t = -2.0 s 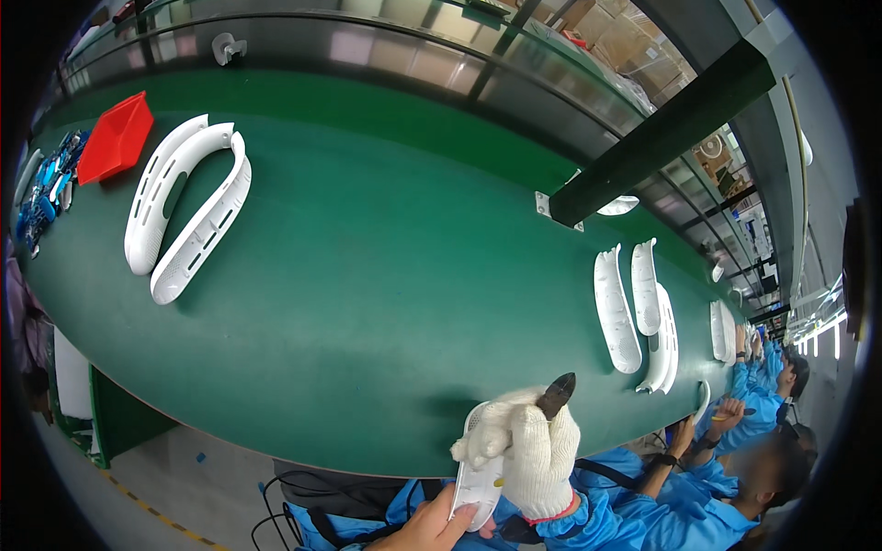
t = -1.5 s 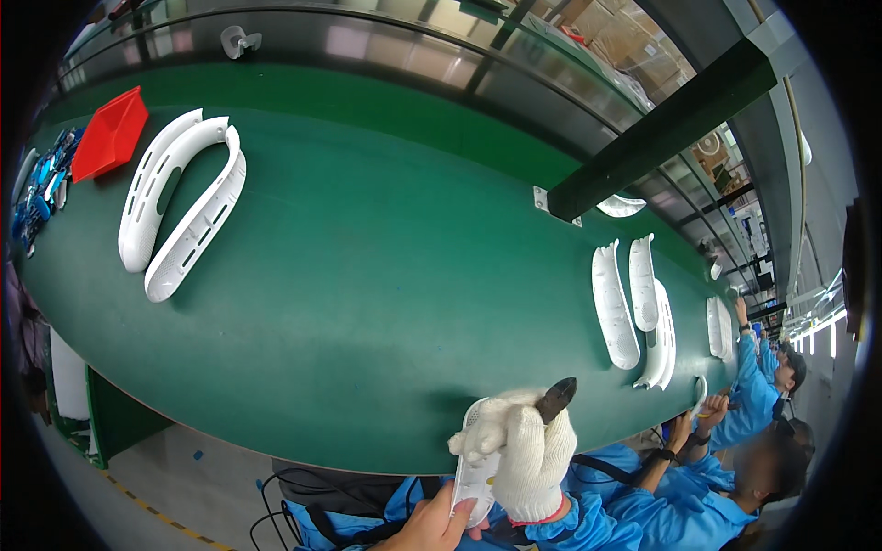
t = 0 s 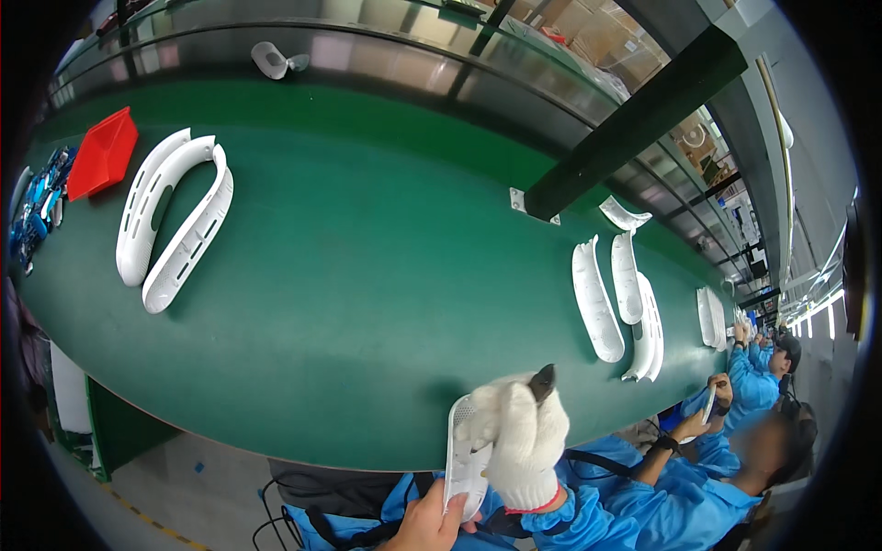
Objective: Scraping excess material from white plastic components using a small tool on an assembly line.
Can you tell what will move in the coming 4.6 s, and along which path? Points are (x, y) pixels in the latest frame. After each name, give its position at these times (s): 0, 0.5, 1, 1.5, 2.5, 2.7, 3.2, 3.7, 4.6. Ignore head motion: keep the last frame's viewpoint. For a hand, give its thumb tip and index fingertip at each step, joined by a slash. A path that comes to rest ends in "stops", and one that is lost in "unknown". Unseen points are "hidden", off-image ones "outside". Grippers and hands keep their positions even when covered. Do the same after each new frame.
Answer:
small yellow-handled cutting tool: (537, 390) (562, 370) (542, 413) (549, 380) (611, 383) (584, 360) (589, 365) (579, 358) (566, 409)
curved white plastic shell: (466, 459) (464, 431) (468, 420) (464, 424) (461, 435) (453, 315) (507, 141) stops
curved white plastic shell: (273, 61) (273, 61) (273, 61) (273, 61) (273, 61) (273, 61) (273, 61) (445, 20) (439, 438)
left hand: (463, 494)/(470, 478) (460, 481)/(471, 476) (463, 477)/(471, 466) (463, 476)/(470, 471) (454, 489)/(455, 466) (405, 393)/(408, 353) (423, 122)/(442, 107) (375, 56)/(368, 51) (445, 479)/(461, 473)
right hand: (519, 378)/(495, 389) (548, 366)/(509, 364) (524, 405)/(493, 410) (532, 380)/(505, 383) (593, 376)/(558, 392) (581, 356)/(549, 366) (581, 360)/(554, 371) (577, 355)/(547, 368) (546, 409)/(501, 414)

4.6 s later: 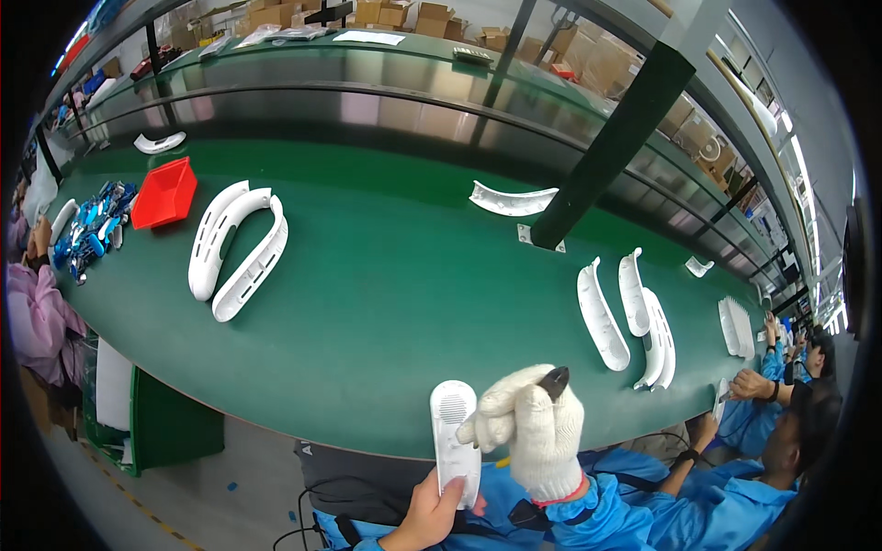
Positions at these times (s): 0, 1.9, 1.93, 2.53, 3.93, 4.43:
small yellow-handled cutting tool: (549, 390) (498, 359) (508, 359) (512, 372) (521, 390) (516, 384)
curved white plastic shell: (456, 441) (470, 459) (472, 458) (475, 460) (483, 427) (480, 430)
right hand: (529, 388)/(495, 395) (477, 356)/(461, 373) (486, 357)/(468, 373) (492, 365)/(477, 379) (505, 380)/(483, 400) (500, 380)/(478, 403)

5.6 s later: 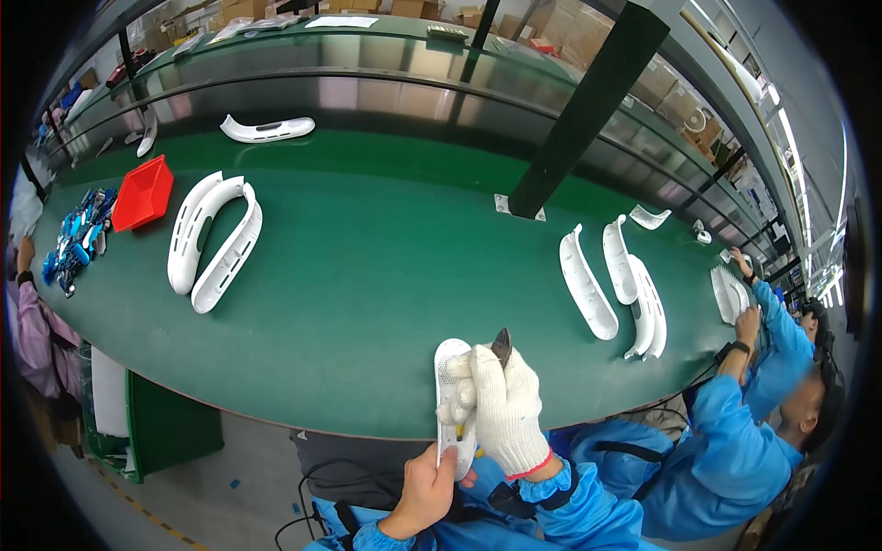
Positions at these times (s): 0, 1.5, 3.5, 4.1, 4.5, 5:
small yellow-handled cutting tool: (500, 354) (565, 332) (485, 326) (470, 335) (491, 326) (491, 325)
curved white plastic shell: (453, 406) (588, 195) stops
curved white plastic shell: (267, 131) (345, 135) (454, 430) (451, 428) (452, 421) (451, 416)
left hand: (451, 449)/(466, 455) (326, 162)/(315, 145) (446, 454)/(474, 462) (447, 458)/(473, 459) stops
right hand: (481, 352)/(464, 363) (557, 327)/(540, 353) (466, 320)/(452, 353) (449, 328)/(442, 343) (474, 321)/(461, 351) (470, 323)/(457, 349)

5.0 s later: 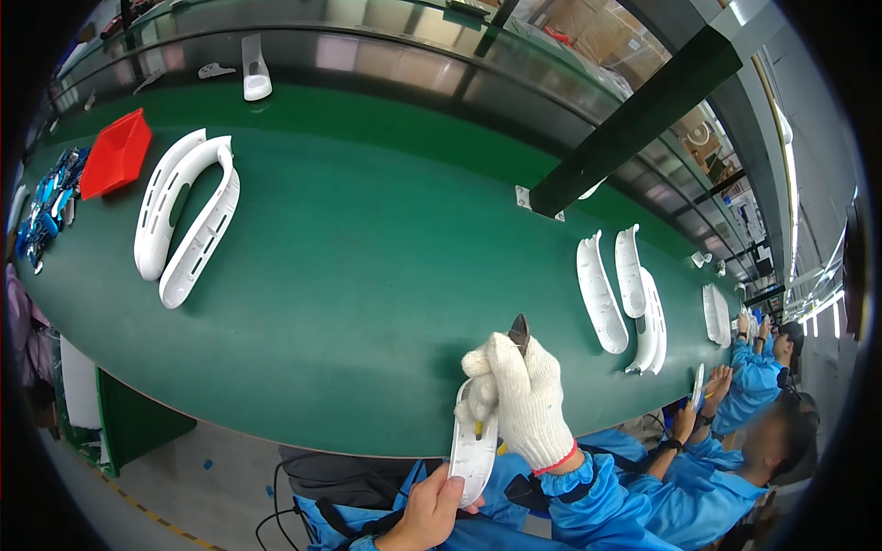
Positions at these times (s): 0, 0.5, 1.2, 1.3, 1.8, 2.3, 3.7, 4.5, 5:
small yellow-handled cutting tool: (517, 342) (520, 341) (530, 345) (545, 346) (537, 386) (540, 364) (580, 349) (582, 351) (586, 344)
curved white plastic shell: (473, 444) (471, 444) (465, 439) (470, 436) (470, 413) (471, 416) (501, 156) (544, 167) (544, 167)
curved white plastic shell: (255, 72) (255, 72) (255, 72) (255, 72) (255, 72) (255, 72) (255, 72) (493, 71) (438, 305)
left hand: (457, 474)/(477, 465) (455, 473)/(476, 472) (458, 482)/(467, 468) (459, 478)/(468, 468) (466, 461)/(474, 459) (464, 459)/(475, 461) (392, 182)/(413, 169) (468, 132)/(472, 113) (404, 206)/(410, 212)
right hand: (495, 338)/(475, 363) (498, 336)/(481, 361) (518, 337)/(492, 354) (527, 342)/(499, 358) (524, 376)/(495, 395) (532, 359)/(505, 378) (572, 344)/(546, 363) (578, 348)/(556, 369) (576, 339)/(549, 356)

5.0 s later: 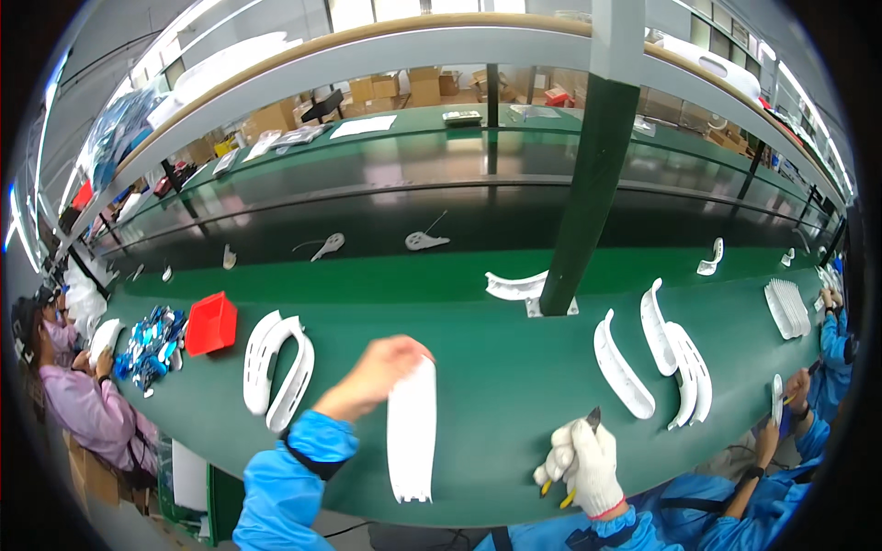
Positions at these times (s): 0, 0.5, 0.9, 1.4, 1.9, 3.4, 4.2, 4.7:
small yellow-handled cutting tool: (591, 424) (584, 432) (545, 465) (541, 472) (513, 451) (528, 450) (537, 472) (532, 469)
curved white plastic shell: (412, 427) (433, 470) (490, 534) (484, 526) (484, 526) (491, 523) (493, 501) (495, 501)
left hand: (414, 354)/(422, 356) (446, 490)/(429, 466) (491, 544)/(517, 534) (489, 533)/(532, 540) (489, 532)/(528, 544) (493, 536)/(532, 541) (506, 538)/(522, 540) (506, 541)/(522, 544)
right hand: (579, 423)/(557, 442) (576, 428)/(556, 445) (531, 465)/(509, 477) (516, 472)/(498, 480) (495, 454)/(483, 473) (507, 449)/(498, 462) (517, 469)/(501, 485) (514, 466)/(500, 481)

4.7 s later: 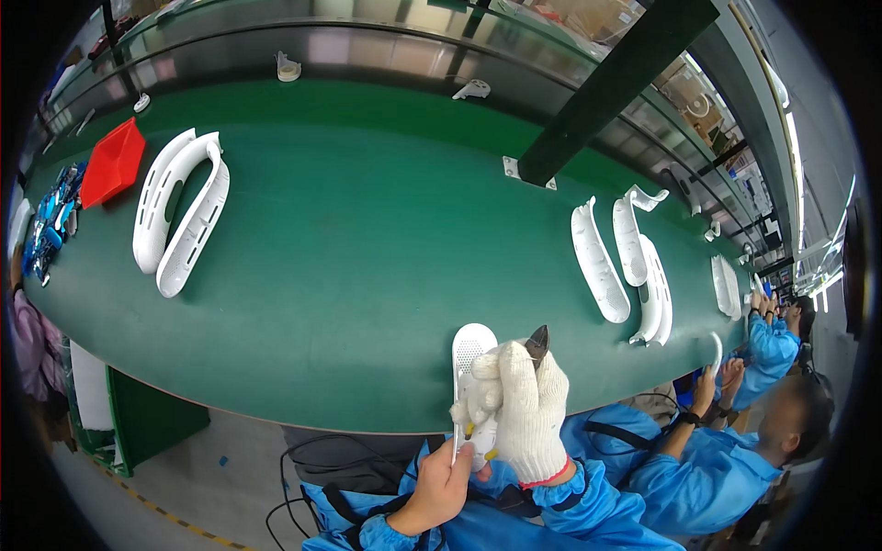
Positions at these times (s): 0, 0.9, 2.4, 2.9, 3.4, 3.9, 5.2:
small yellow-handled cutting tool: (533, 353) (535, 351) (586, 319) (572, 351) (594, 365) (533, 349) (481, 322)
curved white plastic shell: (473, 393) (474, 393) (452, 102) (514, 116) stops
curved white plastic shell: (597, 263) (597, 263) (597, 263) (594, 266) (442, 364) (448, 420) (459, 436)
left hand: (468, 446)/(482, 450) (464, 441)/(480, 444) (388, 105)/(405, 95) (578, 241)/(606, 224) (442, 389)/(436, 382) (426, 430)/(481, 437) (436, 437)/(482, 451)
right hand: (513, 346)/(487, 365) (513, 353)/(490, 371) (577, 313)/(555, 340) (558, 351)/(536, 361) (576, 368)/(556, 373) (512, 347)/(474, 364) (458, 322)/(439, 349)

